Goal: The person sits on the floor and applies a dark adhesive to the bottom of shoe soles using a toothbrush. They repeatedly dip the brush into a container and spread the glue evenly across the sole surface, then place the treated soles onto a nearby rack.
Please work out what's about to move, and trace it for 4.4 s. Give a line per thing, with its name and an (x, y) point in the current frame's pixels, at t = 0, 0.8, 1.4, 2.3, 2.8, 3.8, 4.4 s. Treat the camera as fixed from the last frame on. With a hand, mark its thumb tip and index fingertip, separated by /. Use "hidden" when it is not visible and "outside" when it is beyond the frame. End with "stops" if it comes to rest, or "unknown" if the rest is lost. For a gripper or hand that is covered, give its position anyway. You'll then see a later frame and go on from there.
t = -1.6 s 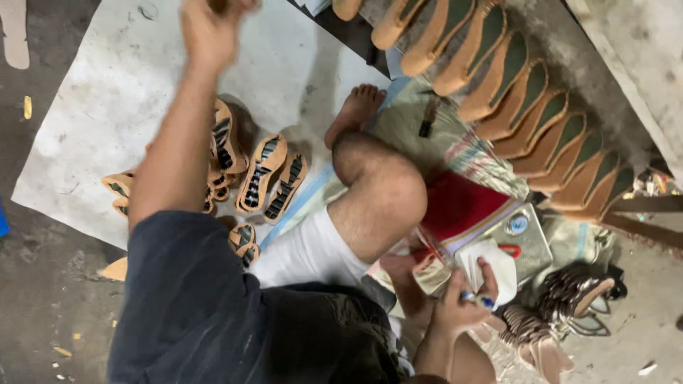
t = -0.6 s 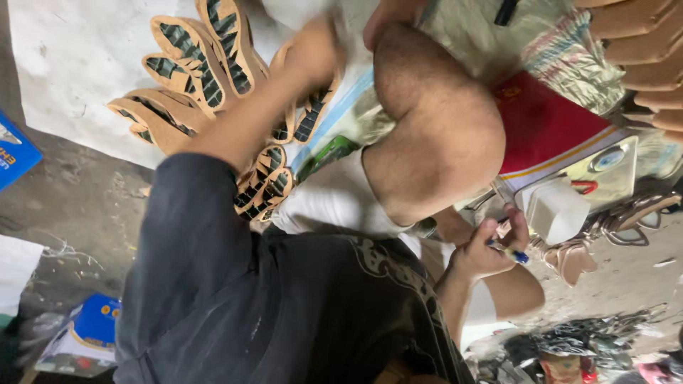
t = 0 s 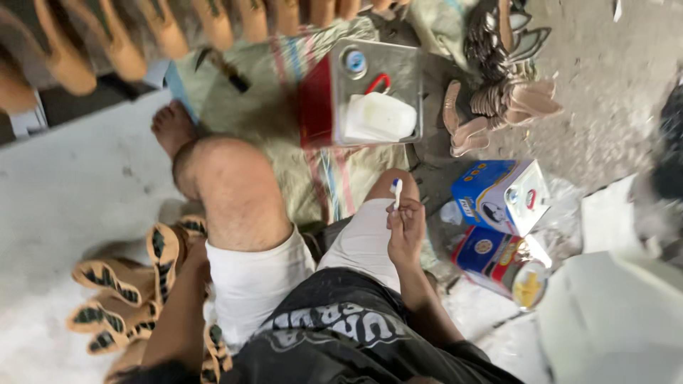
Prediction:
white and blue toothbrush: (397, 198) (475, 177) (482, 128) (452, 180) (448, 186) (473, 193) (489, 142)
cork wedge shoe sole: (193, 233) (176, 199) (328, 193) (418, 208) (414, 211) (381, 190) (350, 181)
left hand: (235, 231)/(242, 232) (143, 204)/(179, 193) (305, 187)/(336, 188) (404, 228)/(408, 213) (398, 226)/(406, 216) (360, 179)/(386, 180) (339, 186)/(342, 170)
right hand: (392, 208)/(397, 202) (473, 180)/(478, 172) (489, 135)/(485, 131) (454, 190)/(460, 181) (456, 188)/(460, 181) (467, 189)/(468, 182) (502, 145)/(497, 140)

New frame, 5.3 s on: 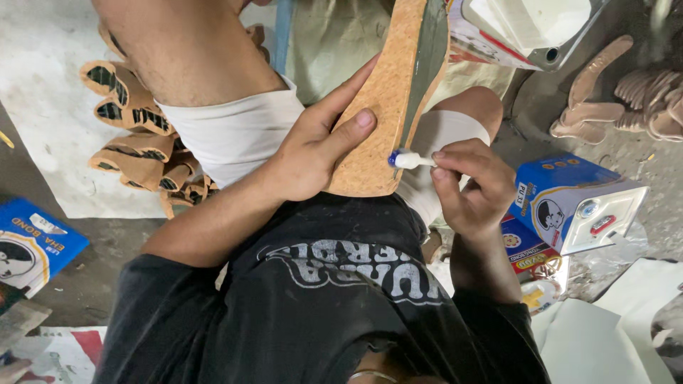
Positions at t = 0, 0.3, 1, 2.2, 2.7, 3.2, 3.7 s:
white and blue toothbrush: (429, 162) (431, 167) (543, 120) (474, 89) (472, 81) (434, 124) (408, 169)
cork wedge shoe sole: (397, 96) (396, 112) (386, 138) (371, 63) (378, 85) (365, 67) (366, 65)
left hand: (369, 120)/(380, 63) (373, 123)/(386, 77) (344, 116)/(387, 110) (346, 83)/(389, 40) (343, 68)/(391, 42) (319, 40)/(378, 16) (307, 5)/outside
right hand: (438, 165)/(442, 158) (442, 166)/(446, 159) (501, 135)/(491, 93) (483, 103)/(496, 93) (483, 93)/(496, 81) (440, 126)/(447, 116) (424, 159)/(426, 151)

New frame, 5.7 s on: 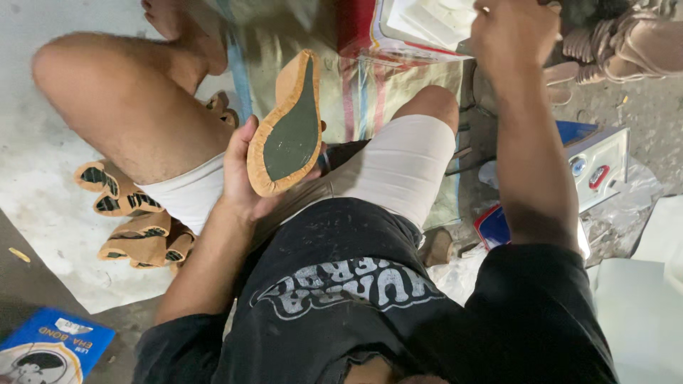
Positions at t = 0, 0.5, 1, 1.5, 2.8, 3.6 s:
white and blue toothbrush: hidden (351, 167) (336, 189) (335, 186) (356, 182) (430, 101)
cork wedge shoe sole: (288, 126) (282, 117) (286, 126) (293, 138) (316, 169) (285, 183)
left hand: (247, 119)/(303, 116) (258, 137)/(268, 91) (263, 139)/(276, 95) (263, 134)/(304, 114) (278, 140)/(335, 158) (209, 160)/(307, 173)

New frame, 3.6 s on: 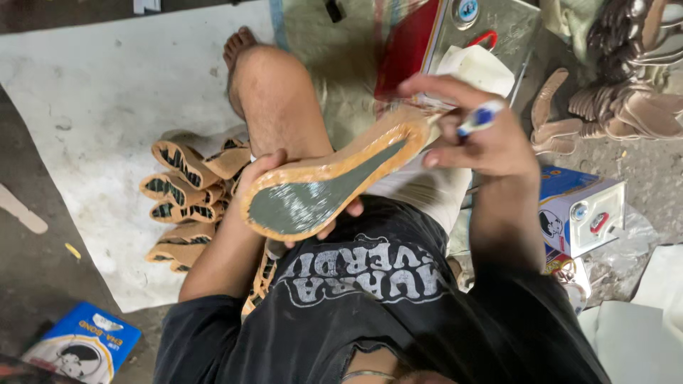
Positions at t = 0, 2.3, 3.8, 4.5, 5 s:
white and blue toothbrush: (470, 123) (403, 100) (521, 120) (499, 158) (499, 166)
cork wedge shoe sole: hidden hidden (369, 151) (444, 180) (447, 189)
left hand: (277, 148)/(352, 174) (235, 122)/(220, 97) (364, 154)/(376, 140) (444, 213)/(436, 184) (443, 213)/(444, 180)
right hand: (427, 154)/(425, 84) (369, 96)/(384, 64) (540, 124)/(541, 120) (503, 166)/(511, 157) (507, 168)/(517, 160)

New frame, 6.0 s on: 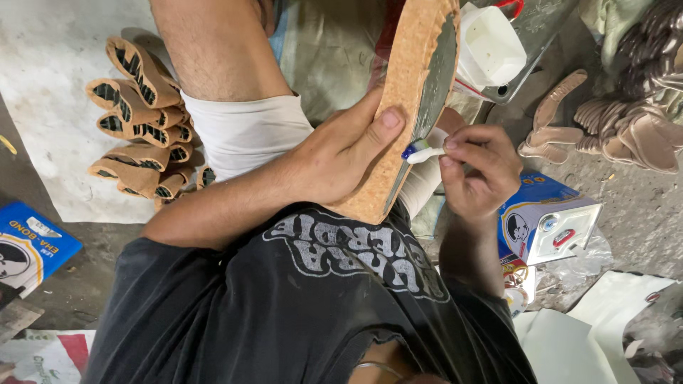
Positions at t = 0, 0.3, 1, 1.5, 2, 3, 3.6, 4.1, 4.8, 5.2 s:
white and blue toothbrush: (438, 151) (420, 177) (444, 145) (514, 42) (521, 97) (464, 130) (438, 158) (607, 135) (516, 148) (469, 136)
cork wedge shoe sole: (406, 112) (405, 107) (406, 117) (342, 97) (352, 56) (425, 89) (410, 80) (431, 107) (379, 59) (400, 96)
left hand: (397, 115)/(412, 99) (389, 104)/(410, 85) (397, 111)/(420, 85) (341, 78)/(363, 77) (331, 60)/(348, 54) (388, 135)/(399, 70) (383, 115)/(391, 51) (362, 92)/(417, 95) (360, 95)/(356, 11) (388, 147)/(386, 46)
right hand: (444, 151)/(452, 144) (431, 173)/(437, 166) (457, 148)/(462, 141) (519, 49)/(520, 40) (534, 107)/(534, 100) (467, 136)/(475, 125) (447, 162)/(452, 154) (556, 137)/(561, 96) (484, 156)/(514, 122) (478, 145)/(489, 136)

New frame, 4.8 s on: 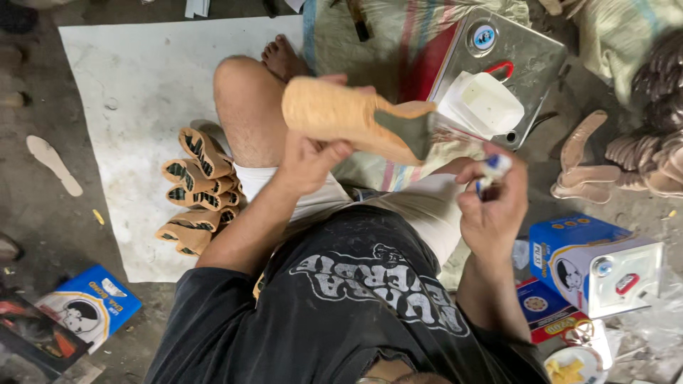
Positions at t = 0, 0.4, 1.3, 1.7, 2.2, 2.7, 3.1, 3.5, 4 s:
white and blue toothbrush: (489, 173) (435, 166) (445, 146) (446, 110) (415, 141) (450, 160) (502, 99) (498, 144) (421, 164)
cork wedge shoe sole: (357, 119) (372, 143) (375, 146) (372, 129) (364, 121) (356, 124) (359, 142) (366, 131) (389, 134)
left hand: (344, 146)/(337, 90) (370, 182)/(356, 110) (362, 168)/(373, 117) (328, 106)/(386, 108) (309, 87)/(379, 84) (311, 87)/(367, 89) (337, 128)/(366, 123) (337, 125)/(362, 102) (366, 142)/(372, 104)
right hand: (461, 183)/(484, 152) (444, 172)/(451, 163) (452, 150)/(462, 139) (458, 117)/(463, 108) (425, 144)/(428, 135) (458, 156)/(463, 151) (506, 104)/(503, 96) (504, 153)/(505, 143) (428, 170)/(427, 160)

